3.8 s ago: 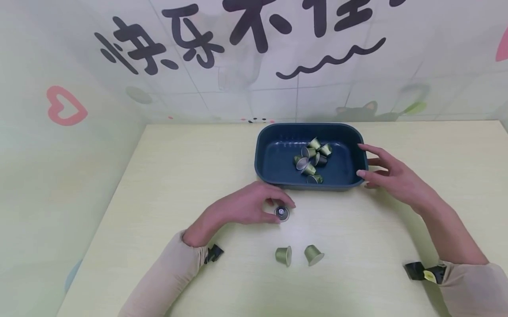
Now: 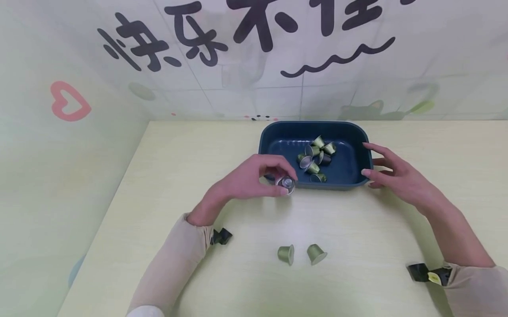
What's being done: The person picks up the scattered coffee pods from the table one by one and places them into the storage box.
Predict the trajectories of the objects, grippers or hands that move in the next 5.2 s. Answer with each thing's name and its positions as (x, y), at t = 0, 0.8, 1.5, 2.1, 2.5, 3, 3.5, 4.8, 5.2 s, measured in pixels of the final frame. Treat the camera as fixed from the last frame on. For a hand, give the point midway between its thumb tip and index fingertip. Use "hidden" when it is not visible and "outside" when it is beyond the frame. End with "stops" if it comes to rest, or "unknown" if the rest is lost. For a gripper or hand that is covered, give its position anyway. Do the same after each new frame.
dark coffee pod: (287, 184) (298, 162) (305, 153) (307, 157) (308, 161) (311, 158) (311, 156) (310, 163) (309, 165)
left hand: (284, 185) (294, 161) (299, 153) (302, 156) (303, 160) (306, 156) (305, 155) (302, 161) (305, 159)

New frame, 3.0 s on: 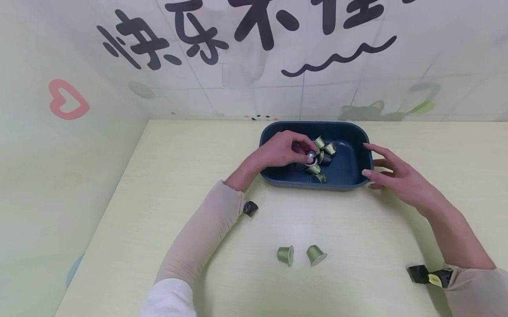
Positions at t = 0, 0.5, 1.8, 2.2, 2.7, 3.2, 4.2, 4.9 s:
left hand: (307, 156) (306, 155) (303, 161) (305, 159) (309, 156) (314, 160) (306, 204) (294, 231)

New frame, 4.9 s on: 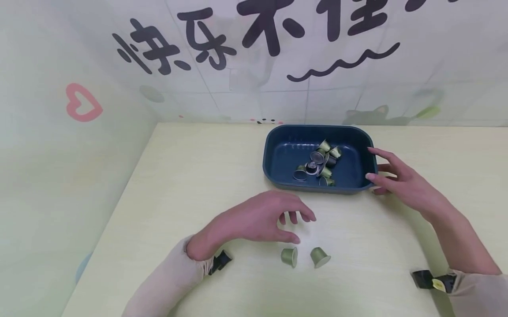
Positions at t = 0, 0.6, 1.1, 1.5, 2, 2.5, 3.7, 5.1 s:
green coffee pod: (290, 256) (290, 256) (290, 257) (290, 254) (291, 254) (294, 249) (299, 233) (296, 204)
left hand: (298, 232) (294, 252) (290, 258) (291, 258) (286, 257) (288, 251) (294, 234) (293, 205)

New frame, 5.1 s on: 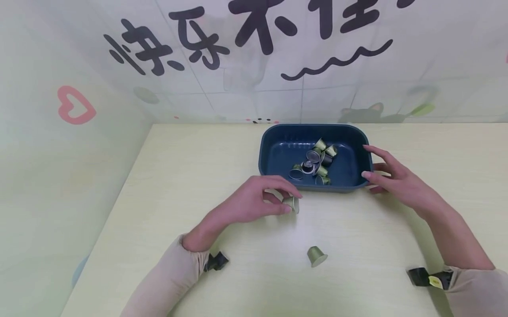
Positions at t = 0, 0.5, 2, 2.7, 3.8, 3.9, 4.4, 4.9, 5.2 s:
green coffee pod: (291, 203) (292, 191) (290, 151) (292, 146) (298, 142) (299, 141) (301, 143) stops
left hand: (288, 205) (286, 192) (284, 152) (285, 144) (292, 141) (293, 141) (296, 142) stops

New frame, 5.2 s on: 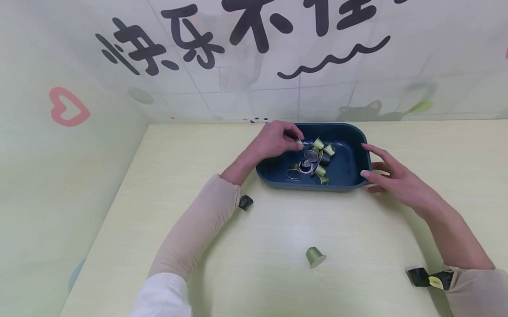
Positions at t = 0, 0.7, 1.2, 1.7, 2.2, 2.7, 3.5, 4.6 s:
left hand: (295, 144) (294, 146) (296, 150) (296, 151) (302, 148) (304, 148) (310, 157) (319, 203)

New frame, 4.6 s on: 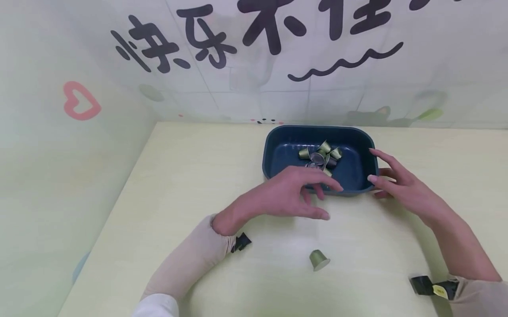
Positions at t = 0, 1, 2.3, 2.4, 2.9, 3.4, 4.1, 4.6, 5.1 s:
green coffee pod: (319, 260) (319, 260) (318, 254) (318, 255) (319, 255) (323, 252) (325, 242) (328, 238) (327, 228)
left hand: (326, 205) (326, 258) (317, 263) (317, 263) (318, 261) (321, 257) (322, 247) (323, 242) (323, 232)

